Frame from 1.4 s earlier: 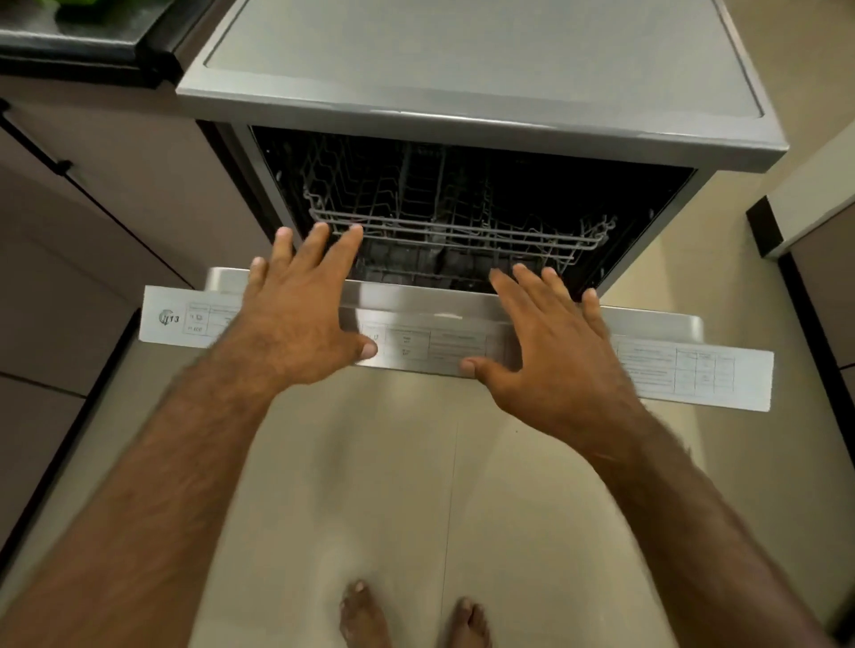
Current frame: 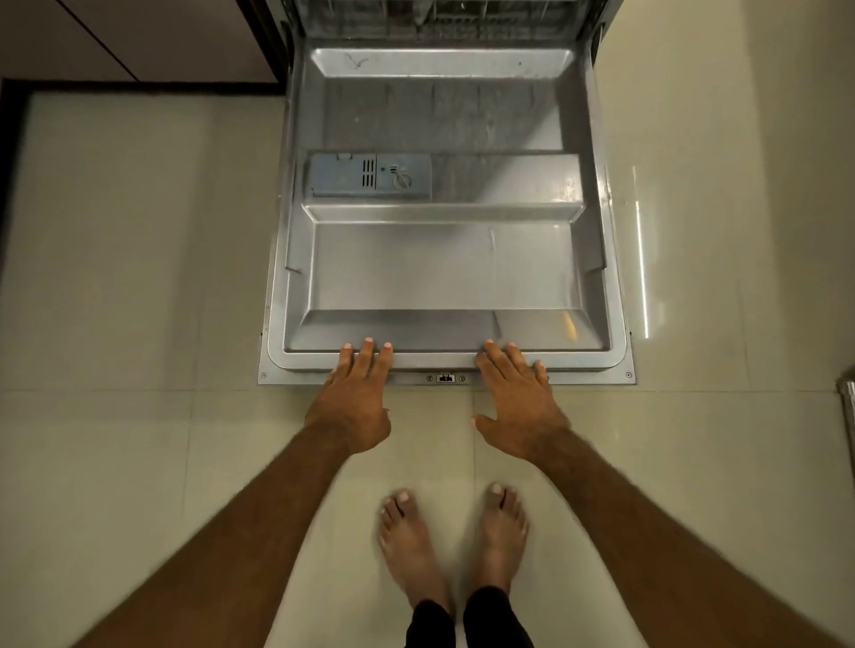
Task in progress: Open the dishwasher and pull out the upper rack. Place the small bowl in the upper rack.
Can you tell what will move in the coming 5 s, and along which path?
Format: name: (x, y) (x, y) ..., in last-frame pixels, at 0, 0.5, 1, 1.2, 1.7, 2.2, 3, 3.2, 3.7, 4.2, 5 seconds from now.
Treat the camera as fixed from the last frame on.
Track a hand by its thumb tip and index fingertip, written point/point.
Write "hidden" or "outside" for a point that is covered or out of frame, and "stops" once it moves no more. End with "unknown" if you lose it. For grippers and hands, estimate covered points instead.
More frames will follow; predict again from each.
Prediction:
dishwasher door: (445, 214) (441, 238) stops
left hand: (390, 407)/(384, 338) (406, 364)/(382, 301) (400, 187)/(350, 95) (393, 76)/outside outside outside outside outside outside outside unknown
right hand: (471, 413)/(482, 346) (465, 380)/(479, 315) (449, 204)/(486, 107) (446, 104)/outside outside outside outside outside (578, 32)/outside outside unknown

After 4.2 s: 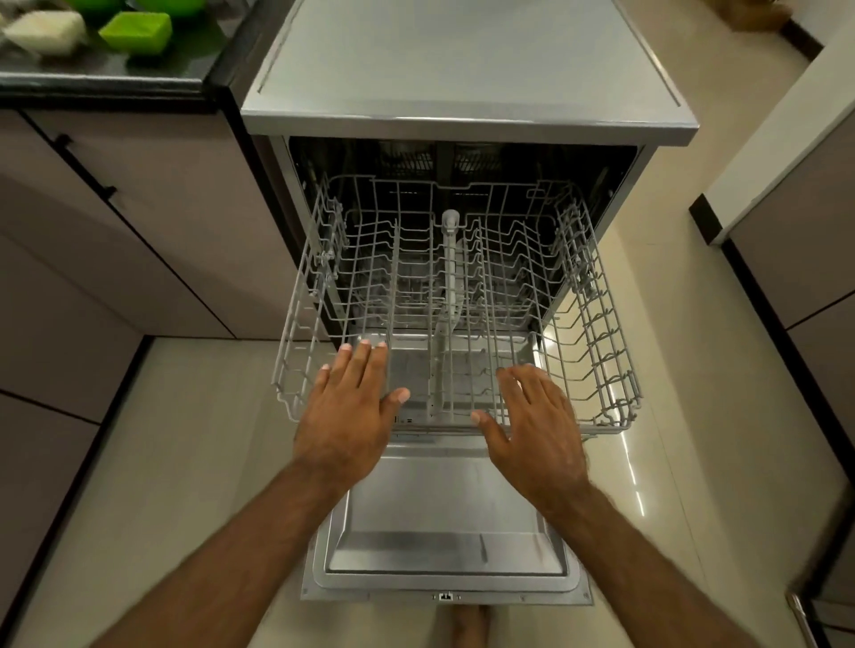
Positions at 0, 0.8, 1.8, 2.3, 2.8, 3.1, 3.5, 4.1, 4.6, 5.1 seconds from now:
small cream square bowl: (45, 32) (45, 32) (45, 32) (45, 32) (56, 33) (60, 25) (118, 100) (385, 251) (465, 297) (474, 310)
small lime green square bowl: (136, 32) (136, 32) (136, 32) (136, 32) (140, 28) (143, 34) (227, 117) (479, 332) (527, 380) (529, 376)
right hand: (475, 409)/(500, 368) outside outside outside (131, 53)/(108, 30) (141, 58)/(120, 33) (220, 138)/(210, 128) (477, 356)/(468, 328) (548, 373)/(557, 354) (548, 382)/(563, 361)

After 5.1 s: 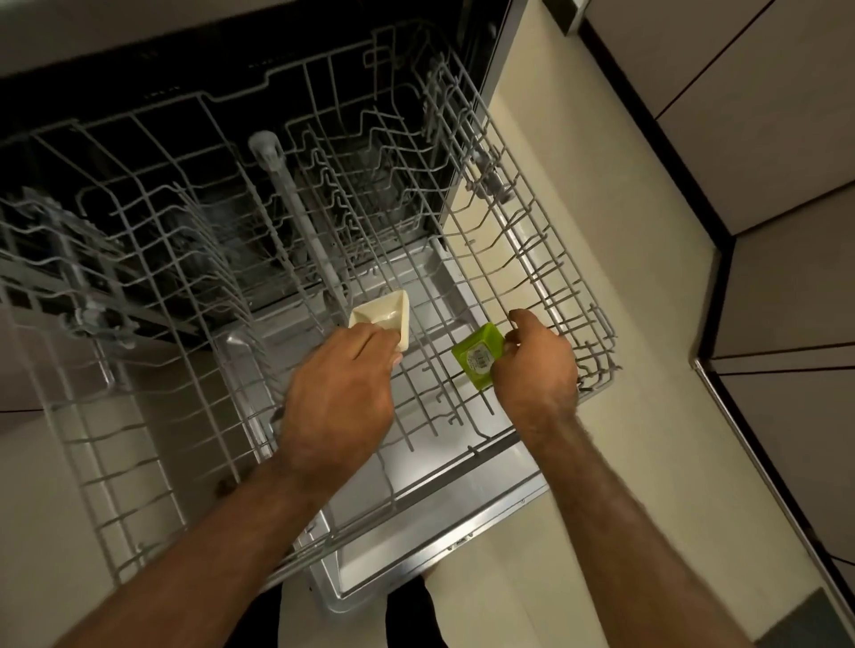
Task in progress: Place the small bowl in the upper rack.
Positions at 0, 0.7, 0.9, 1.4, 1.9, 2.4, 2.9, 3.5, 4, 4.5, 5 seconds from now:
small cream square bowl: (381, 322) (452, 312) (445, 310) (453, 299) hidden hidden hidden hidden hidden hidden (451, 297)
round green bowl: outside outside outside outside outside outside outside outside outside (389, 222) (414, 237)
round green bowl: hidden hidden hidden hidden hidden hidden hidden hidden hidden (214, 205) (288, 188)
left hand: (385, 357)/(391, 354) (392, 317)/(373, 260) (384, 327)/(362, 269) (355, 329)/(322, 268) (24, 255)/outside unknown
right hand: (507, 357)/(511, 316) (465, 321)/(465, 286) (458, 312)/(466, 277) (477, 299)/(487, 258) (173, 226)/(166, 170) unknown

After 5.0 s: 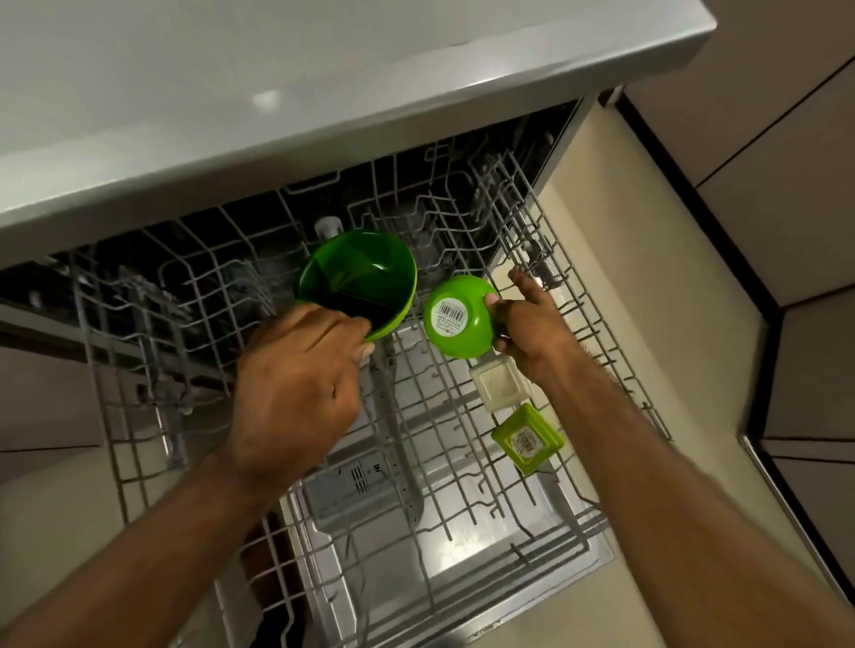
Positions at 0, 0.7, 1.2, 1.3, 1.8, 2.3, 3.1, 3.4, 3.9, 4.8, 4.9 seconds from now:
round green bowl: (357, 285) (381, 284) (428, 226) (426, 240) stops
left hand: (351, 341)/(357, 325) (360, 328)/(367, 320) (360, 287)/(349, 232) (355, 293)/(345, 242) (344, 315)/(332, 270) (305, 343)/(285, 262) unknown
right hand: (488, 300)/(509, 275) (442, 317)/(431, 269) (457, 229)/(465, 210) (459, 233)/(464, 224) (464, 229)/(472, 215) (403, 278)/(408, 247) unknown

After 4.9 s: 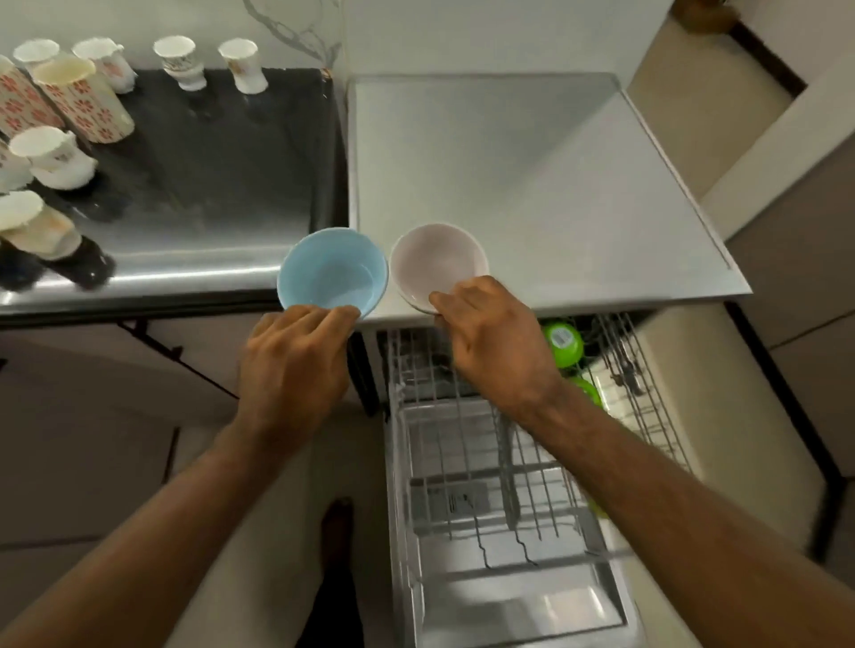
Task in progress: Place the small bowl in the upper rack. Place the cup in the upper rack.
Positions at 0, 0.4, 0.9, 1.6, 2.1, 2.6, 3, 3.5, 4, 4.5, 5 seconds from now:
light blue bowl: (333, 274) (442, 419) (462, 443) (484, 442) (508, 455) (549, 438) (543, 441) (529, 438) stops
white bowl with red flowers: (438, 266) (527, 411) (546, 485) (550, 499) stops
left hand: (339, 339)/(349, 322) (446, 475)/(452, 457) (458, 485)/(467, 470) (483, 483)/(486, 466) (489, 493)/(506, 481) (521, 465)/(507, 422) (516, 469)/(499, 430) (519, 465)/(503, 425) (515, 431)/(477, 367) (313, 274)/(232, 192) (201, 164)/(152, 107)
right hand: (458, 333)/(445, 301) (531, 464)/(522, 440) (562, 482)/(570, 460) (578, 482)/(581, 472) (564, 488)/(569, 456) (572, 448)/(582, 430) (568, 447)/(576, 434) (574, 432)/(582, 421) (533, 410)/(541, 372) (390, 314)/(388, 241) (249, 180)/(254, 132)

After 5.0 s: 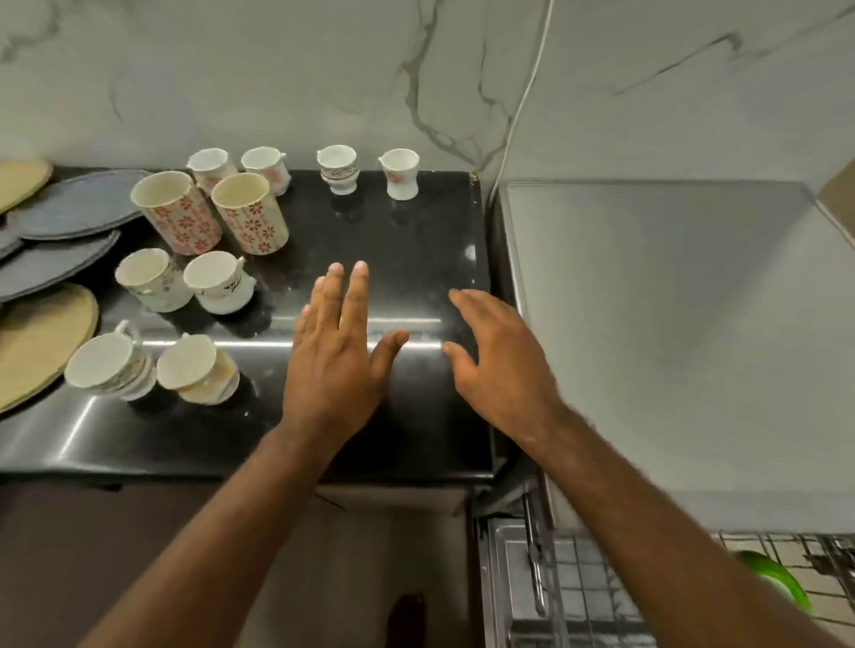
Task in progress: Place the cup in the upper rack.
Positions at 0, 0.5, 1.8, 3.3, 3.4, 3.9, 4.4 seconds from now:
small white cup with orange flower: (399, 174) (399, 174) (508, 276) (698, 558) (694, 556) (701, 564) (707, 570)
small white cup with dark patterned band: (338, 168) (338, 168) (430, 271) (653, 565) (652, 564) (655, 553) (665, 547)
left hand: (399, 325)/(355, 260) (379, 209)/(320, 171) (468, 301)/(419, 249) (681, 599)/(643, 527) (680, 598)/(643, 527) (687, 583)/(643, 522) (676, 551)/(663, 537)
right hand: (443, 339)/(453, 283) (393, 210)/(427, 175) (478, 306)/(515, 263) (685, 568)/(705, 525) (682, 563)/(702, 518) (675, 562)/(704, 519) (678, 575)/(702, 528)

